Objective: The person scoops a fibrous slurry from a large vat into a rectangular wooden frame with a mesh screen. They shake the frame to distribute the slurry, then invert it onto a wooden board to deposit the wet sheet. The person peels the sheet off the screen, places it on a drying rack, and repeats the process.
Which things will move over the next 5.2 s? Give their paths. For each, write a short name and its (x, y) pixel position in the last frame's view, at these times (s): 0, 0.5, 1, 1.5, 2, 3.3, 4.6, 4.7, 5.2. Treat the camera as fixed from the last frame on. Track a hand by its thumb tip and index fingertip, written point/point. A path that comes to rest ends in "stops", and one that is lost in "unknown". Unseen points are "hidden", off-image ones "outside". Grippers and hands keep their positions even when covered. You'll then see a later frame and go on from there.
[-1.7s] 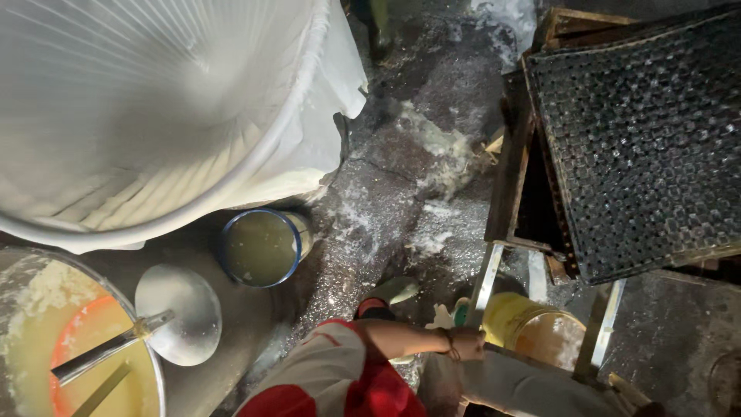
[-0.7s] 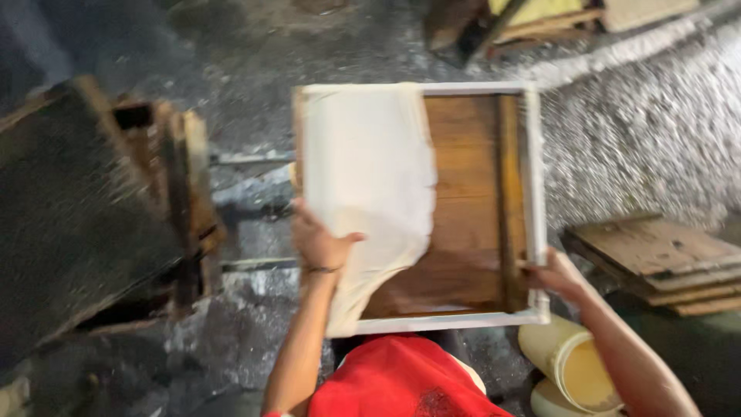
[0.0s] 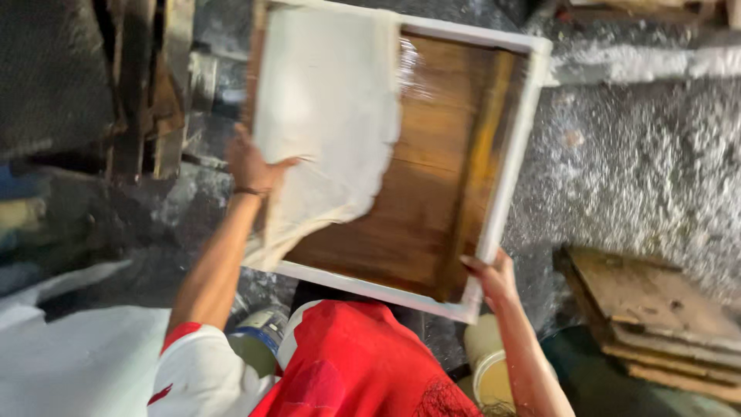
square wooden mold box with grid bottom: (388, 160) (576, 215) (339, 278) (340, 177) (344, 156) (316, 167) (341, 164) stops
wooden pressing board with battens: (411, 174) (662, 241) hidden hidden hidden hidden hidden hidden hidden
white straining cloth: (324, 122) (522, 158) (455, 282) (210, 118) (308, 295) (234, 166) (329, 8) stops
left hand: (303, 162)/(235, 120) (444, 210)/(393, 168) (283, 231)/(327, 160) (200, 116)/(243, 124) (226, 217)/(214, 196) (178, 233)/(179, 238) (183, 145)/(234, 147) (181, 143)/(233, 145) (178, 140)/(226, 145)
right hand: (472, 262)/(479, 252) outside (224, 337)/(252, 330) (305, 297)/(313, 272) (328, 338)/(336, 330) (188, 84)/(194, 53) (454, 221)/(450, 209) (453, 219)/(447, 206) (459, 221)/(453, 208)

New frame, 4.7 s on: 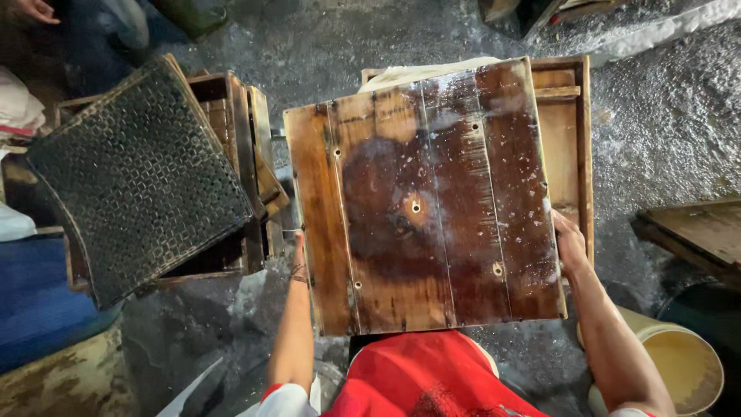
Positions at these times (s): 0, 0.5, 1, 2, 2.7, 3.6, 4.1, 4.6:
square wooden mold box with grid bottom: (425, 200) (428, 204) (433, 204) (176, 148) (139, 184) (154, 192) stops
white straining cloth: (417, 72) (417, 72) (417, 72) (417, 72) (417, 72) (422, 204) (416, 201) (412, 203)
left hand: (295, 223)/(330, 213) (292, 221)/(326, 215) (293, 208)/(320, 201) outside (9, 178)/outside (308, 217)/(314, 210) (317, 231)/(303, 216) (300, 225)/(307, 216)
right hand: (555, 213)/(540, 205) (561, 213)/(547, 205) (572, 196)/(553, 193) (391, 163)/(395, 120) (260, 159)/(269, 135) (454, 250)/(469, 212) (466, 217)/(482, 179) (440, 202)/(454, 163)

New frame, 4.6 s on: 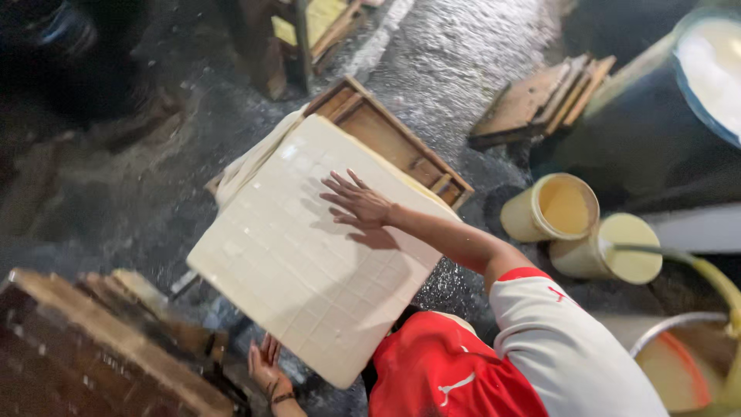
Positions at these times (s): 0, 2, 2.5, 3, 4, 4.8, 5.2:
white straining cloth: (318, 243) (530, 44) (475, 72) (379, 147) (363, 127) stops
white grid-patterned tofu slab: (318, 249) (318, 249) (318, 249) (310, 246) (323, 253) (430, 147) (493, 77)
left hand: (250, 336)/(250, 327) (621, 150)/(609, 154) (570, 137)/(534, 119) (266, 298)/(225, 321) (256, 313)/(242, 324) (346, 156)/(336, 158) (388, 68)/(398, 78)

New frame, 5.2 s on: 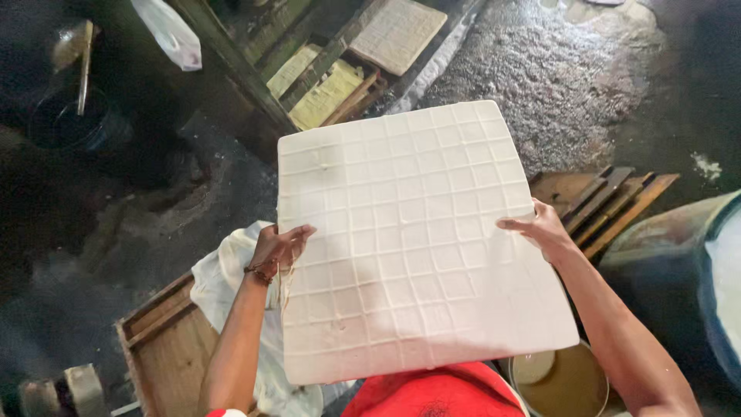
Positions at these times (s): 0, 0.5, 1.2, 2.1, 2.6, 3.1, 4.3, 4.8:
white grid-patterned tofu slab: (415, 243) (438, 65) outside outside outside outside hidden hidden
left hand: (291, 226)/(311, 229) (324, 53)/(352, 63) outside outside outside (419, 58)/(422, 69) (536, 318)/(534, 324) (540, 367)/(536, 355)
right hand: (501, 225)/(507, 205) (516, 74)/(524, 74) outside outside outside outside (371, 222)/(365, 228) outside

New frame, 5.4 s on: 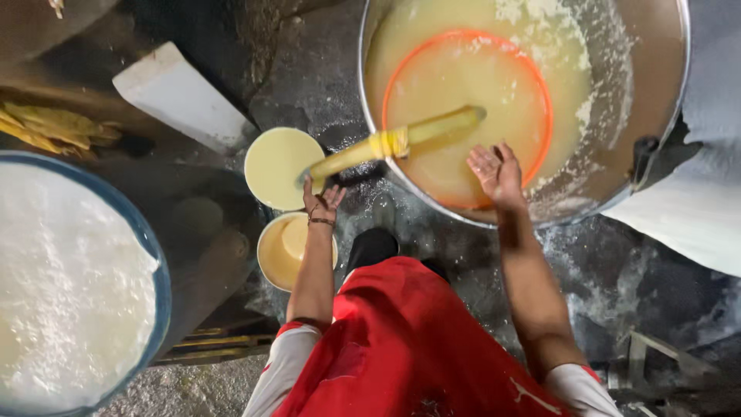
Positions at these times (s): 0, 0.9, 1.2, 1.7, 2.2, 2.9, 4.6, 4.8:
yellow siphon hose: (388, 144) (434, 182) (456, 206) (397, 185) (396, 185) (387, 172) stops
left hand: (302, 165)/(317, 171) (328, 194)/(330, 200) (357, 243)/(356, 241) (323, 206)/(330, 204) (325, 219)/(340, 214) (387, 245)/(386, 239) outside outside
right hand: (502, 130)/(486, 136) (504, 117)/(500, 126) (503, 129)/(503, 132) (468, 117)/(467, 118) (476, 129)/(469, 126) (602, 273)/(606, 267) unknown

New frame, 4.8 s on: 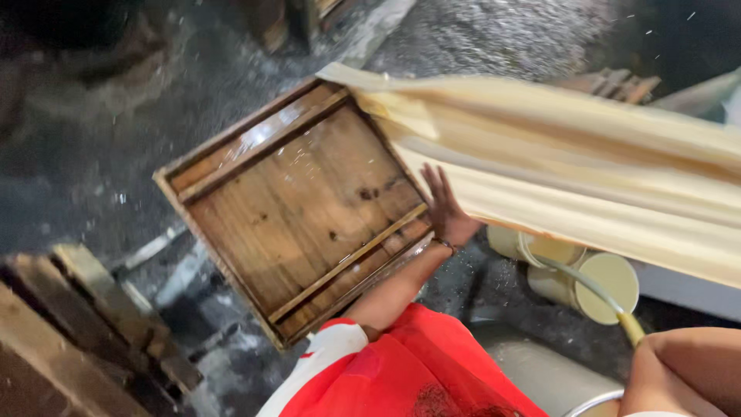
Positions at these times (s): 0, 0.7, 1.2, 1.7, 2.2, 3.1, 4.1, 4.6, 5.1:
white straining cloth: (567, 168) (555, 300) (587, 299) (525, 270) (531, 279) (591, 290) (595, 301) (557, 301) (529, 295)
left hand: (493, 208)/(438, 164) (586, 293)/(591, 272) (638, 320)/(652, 298) (457, 270)/(457, 235) (525, 269)/(527, 253) (580, 329)/(608, 288) (588, 303)/(606, 285) (545, 313)/(549, 306) (542, 308)/(545, 295)
right hand: outside (556, 317)/(594, 279) (534, 300)/(549, 289) (528, 273)/(547, 261) (537, 326)/(566, 310) (617, 385)/(685, 415) (577, 332)/(602, 304) (581, 318)/(608, 308) (538, 296)/(547, 288)

